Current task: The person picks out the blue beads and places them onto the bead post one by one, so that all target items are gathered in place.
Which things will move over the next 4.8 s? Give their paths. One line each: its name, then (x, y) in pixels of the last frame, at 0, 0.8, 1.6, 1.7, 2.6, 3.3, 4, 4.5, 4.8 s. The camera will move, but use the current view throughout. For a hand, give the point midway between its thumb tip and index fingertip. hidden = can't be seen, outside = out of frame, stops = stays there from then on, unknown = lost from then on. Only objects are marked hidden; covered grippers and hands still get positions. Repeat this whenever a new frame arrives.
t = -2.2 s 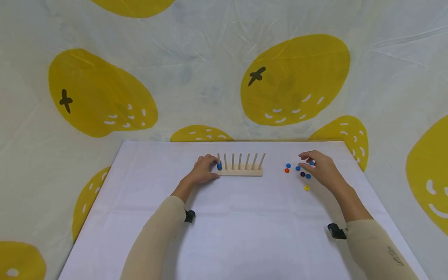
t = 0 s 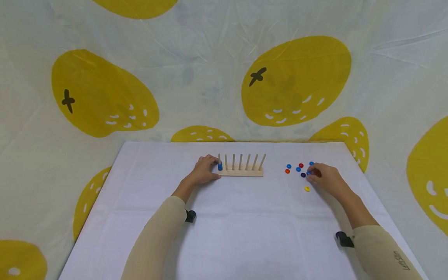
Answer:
blue bead: (309, 173) (286, 156) (251, 147) (247, 147) (222, 151) (219, 154) (219, 155) (220, 163) (220, 163)
right hand: (313, 175) (291, 159) (254, 149) (250, 150) (227, 153) (223, 156) (224, 157) (225, 156) (230, 152)

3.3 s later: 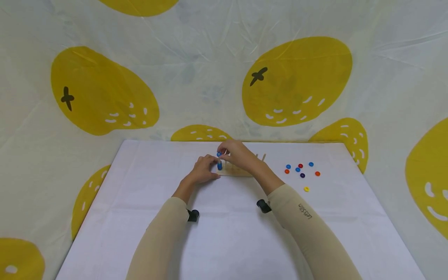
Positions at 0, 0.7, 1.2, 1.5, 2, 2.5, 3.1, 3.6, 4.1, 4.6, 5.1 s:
right hand: (223, 156) (224, 156) (225, 155) (230, 152) (253, 147) (281, 148) (293, 160) (293, 166) (293, 168) (294, 166) (289, 160)

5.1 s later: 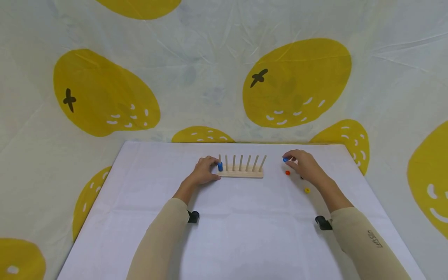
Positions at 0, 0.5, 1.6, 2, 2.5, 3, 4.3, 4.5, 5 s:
blue bead: (285, 159) (274, 151) (229, 150) (221, 151) (219, 154) (220, 155) (220, 162) stops
right hand: (290, 161) (278, 152) (233, 152) (225, 153) (223, 156) (224, 157) (253, 151) (265, 153) (294, 161)

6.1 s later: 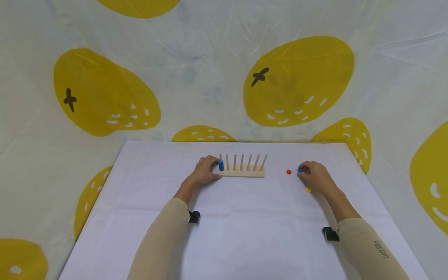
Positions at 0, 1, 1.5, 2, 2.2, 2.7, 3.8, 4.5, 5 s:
blue bead: (300, 170) (295, 165) (282, 152) (258, 147) (249, 148) (228, 151) (221, 154) (221, 161) (221, 161)
right hand: (304, 173) (300, 168) (286, 155) (262, 148) (253, 150) (232, 153) (224, 157) (226, 156) (240, 153)

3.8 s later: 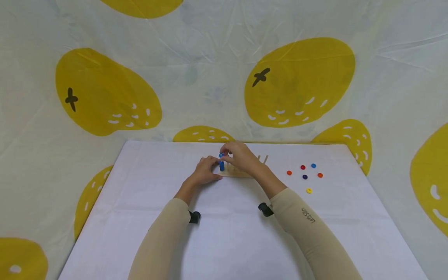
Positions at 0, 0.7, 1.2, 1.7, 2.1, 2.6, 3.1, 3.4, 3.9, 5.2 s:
blue bead: (314, 166) (314, 166) (314, 166) (314, 166) (314, 165) (314, 165) (314, 165) (314, 164) (314, 165) (278, 150)
right hand: (225, 157) (227, 156) (241, 154) (273, 153) (298, 156) (317, 162) (319, 166) (318, 166) (318, 167) (282, 152)

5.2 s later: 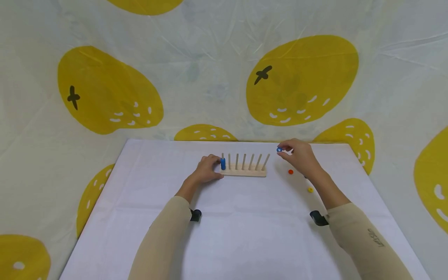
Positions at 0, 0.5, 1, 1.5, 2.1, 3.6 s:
blue bead: (279, 149) (254, 145) (229, 149) (222, 152) (223, 154) (223, 158)
right hand: (283, 151) (257, 147) (232, 151) (226, 154) (226, 155) (245, 147)

